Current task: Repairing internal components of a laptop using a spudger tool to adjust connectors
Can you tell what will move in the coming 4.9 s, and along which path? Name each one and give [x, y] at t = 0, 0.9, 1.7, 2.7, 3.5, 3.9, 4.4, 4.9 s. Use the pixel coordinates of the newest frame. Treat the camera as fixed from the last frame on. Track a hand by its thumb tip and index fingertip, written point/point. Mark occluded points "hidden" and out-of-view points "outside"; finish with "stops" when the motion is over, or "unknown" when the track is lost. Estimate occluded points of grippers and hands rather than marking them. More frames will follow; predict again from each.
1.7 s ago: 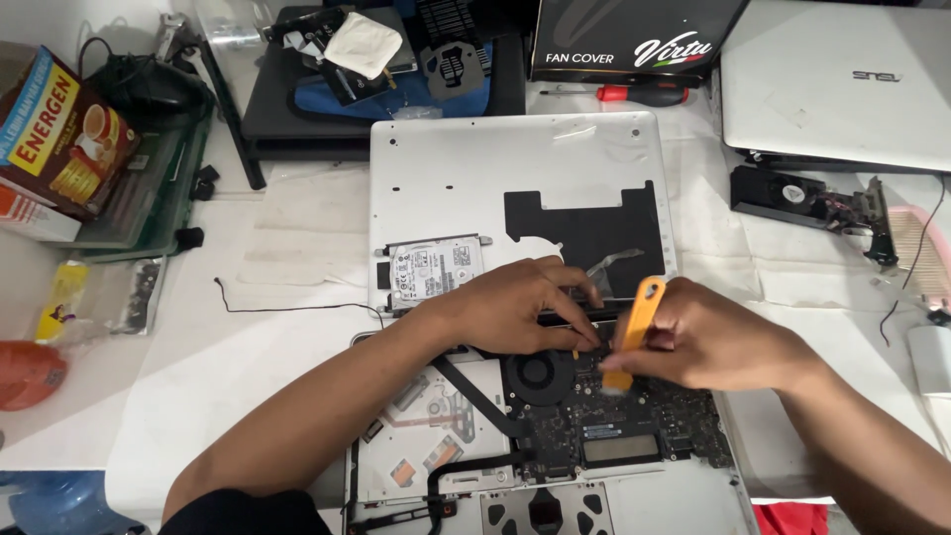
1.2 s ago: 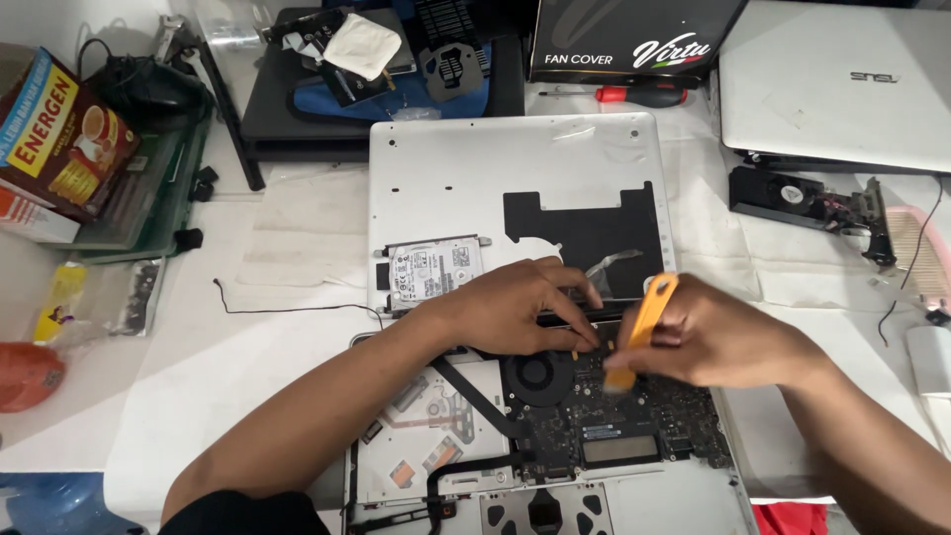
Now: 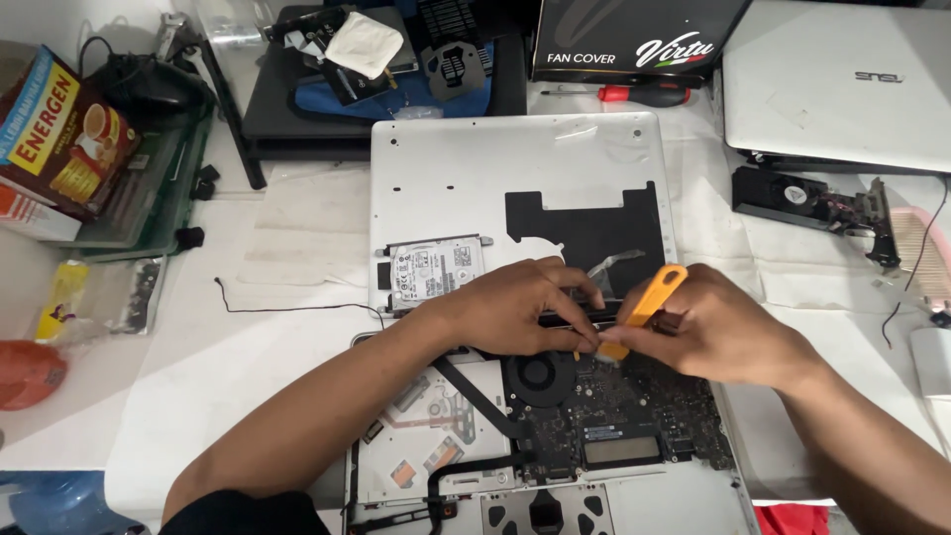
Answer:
small orange-handled brush: [642, 314] [636, 324] [636, 321] [638, 330] [640, 332] [638, 317] [639, 321] [639, 334]
right hand: [608, 356]/[603, 356] [607, 360]/[606, 366] [605, 353]/[604, 360] [610, 363]/[606, 372] [610, 365]/[605, 375] [606, 358]/[603, 365] [608, 354]/[604, 362] [608, 368]/[605, 378]

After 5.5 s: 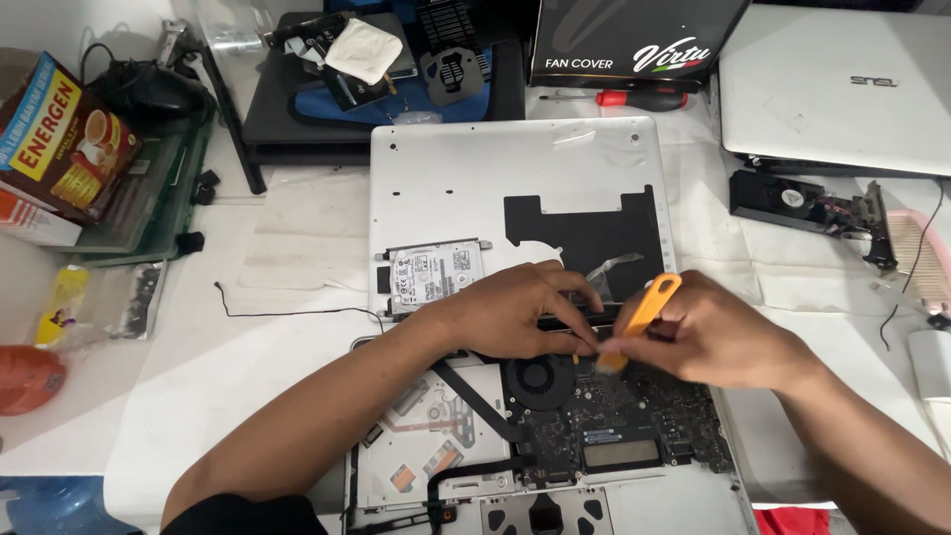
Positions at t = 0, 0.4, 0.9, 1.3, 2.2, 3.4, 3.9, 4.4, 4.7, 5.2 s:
right hand: [607, 357]/[602, 360] [608, 351]/[606, 352] [609, 352]/[604, 352] [606, 362]/[604, 369] [607, 354]/[608, 362] [611, 357]/[613, 368] [613, 348]/[611, 349] [610, 359]/[609, 365] [609, 357]/[611, 366] [606, 370]/[608, 382]

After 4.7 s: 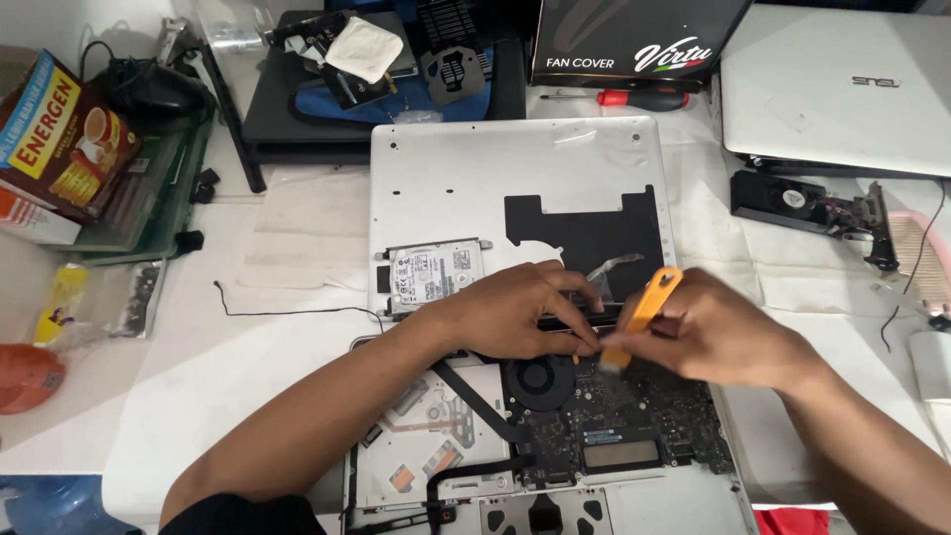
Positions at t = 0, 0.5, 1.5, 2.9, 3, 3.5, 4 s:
right hand: [609, 357]/[611, 366] [606, 370]/[608, 382] [612, 349]/[608, 351] [610, 347]/[606, 344] [609, 364]/[603, 368] [613, 349]/[608, 348] [613, 350]/[606, 359]

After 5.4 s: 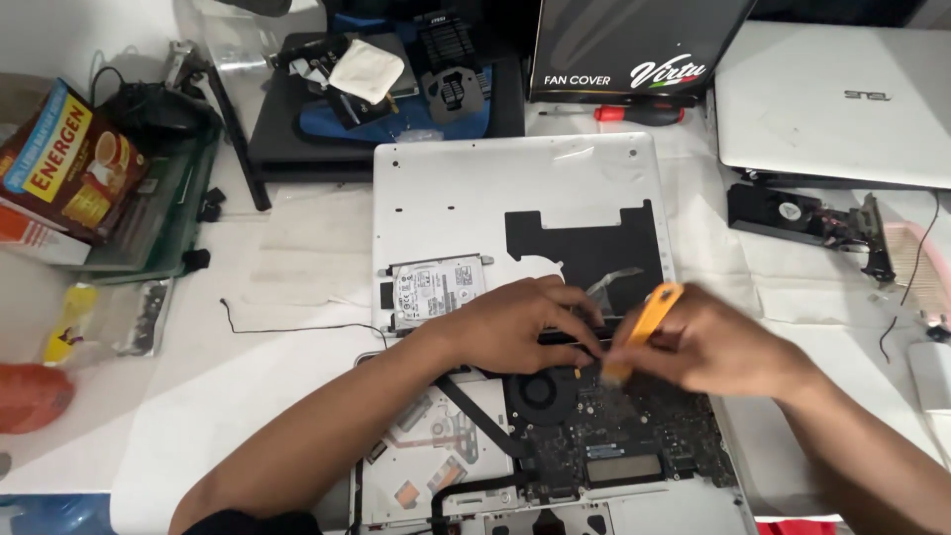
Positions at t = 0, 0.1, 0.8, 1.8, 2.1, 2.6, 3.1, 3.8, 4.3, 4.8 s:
small orange-handled brush: [642, 333] [647, 350] [638, 345] [649, 333] [651, 334] [657, 309] [650, 318] [643, 333] [649, 326] [653, 357]
right hand: [612, 375]/[609, 385] [614, 389]/[612, 396] [616, 378]/[619, 388] [617, 368]/[618, 377] [622, 370]/[618, 376] [623, 346]/[620, 350] [623, 355]/[619, 367] [627, 369]/[624, 376] [628, 367]/[628, 378] [636, 398]/[635, 403]

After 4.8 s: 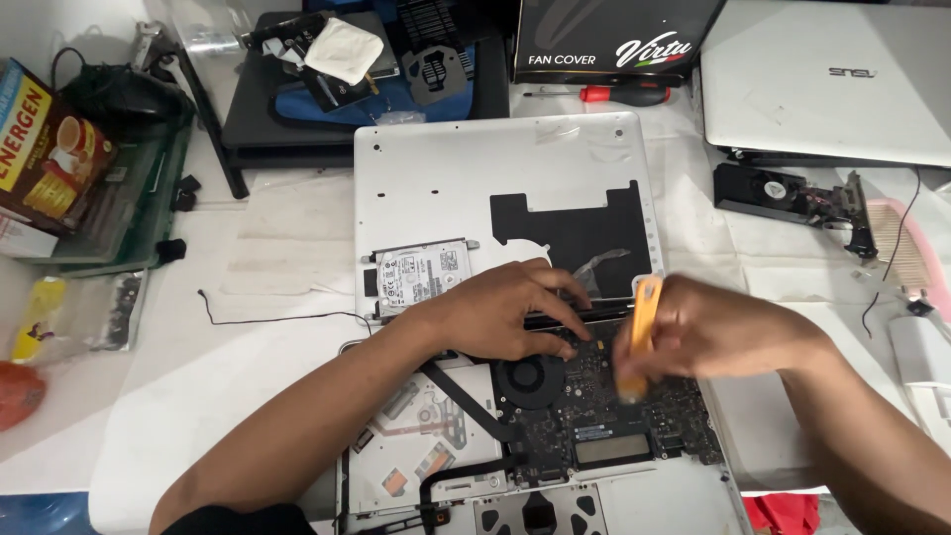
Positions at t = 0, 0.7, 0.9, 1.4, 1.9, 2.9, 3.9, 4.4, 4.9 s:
small orange-handled brush: [640, 337] [647, 317] [642, 303] [639, 338] [641, 339] [637, 319] stops
right hand: [624, 379]/[622, 384] [621, 358]/[615, 365] [621, 346]/[612, 358] [621, 375]/[616, 385] [617, 375]/[611, 382] [611, 354]/[611, 361] stops

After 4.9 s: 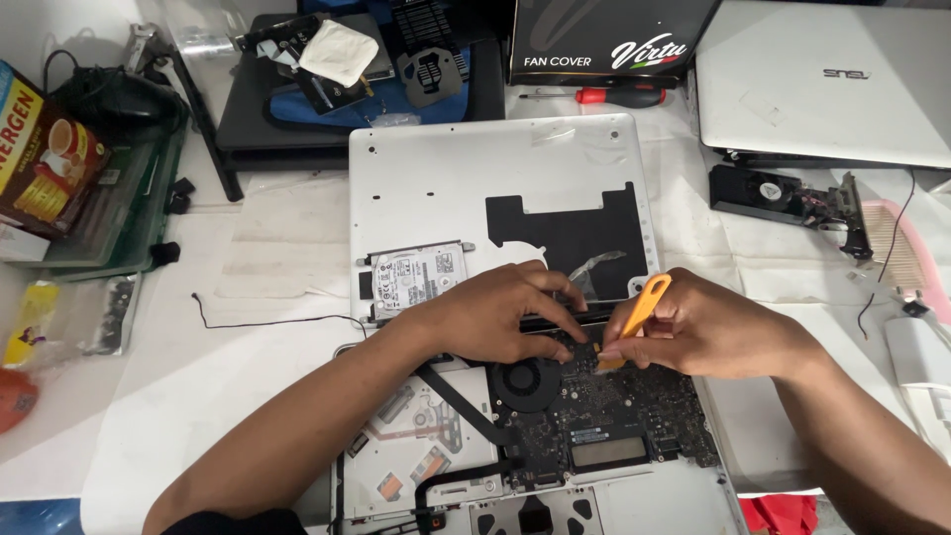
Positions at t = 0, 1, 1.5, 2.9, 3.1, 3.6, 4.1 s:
small orange-handled brush: [635, 322] [626, 332] [636, 325] [635, 317] [636, 297] [625, 321] [628, 328]
right hand: [606, 359]/[608, 367] [602, 364]/[602, 377] [611, 352]/[607, 362] [605, 353]/[604, 362] [605, 335]/[603, 346] [602, 356]/[601, 364] [607, 351]/[596, 361]

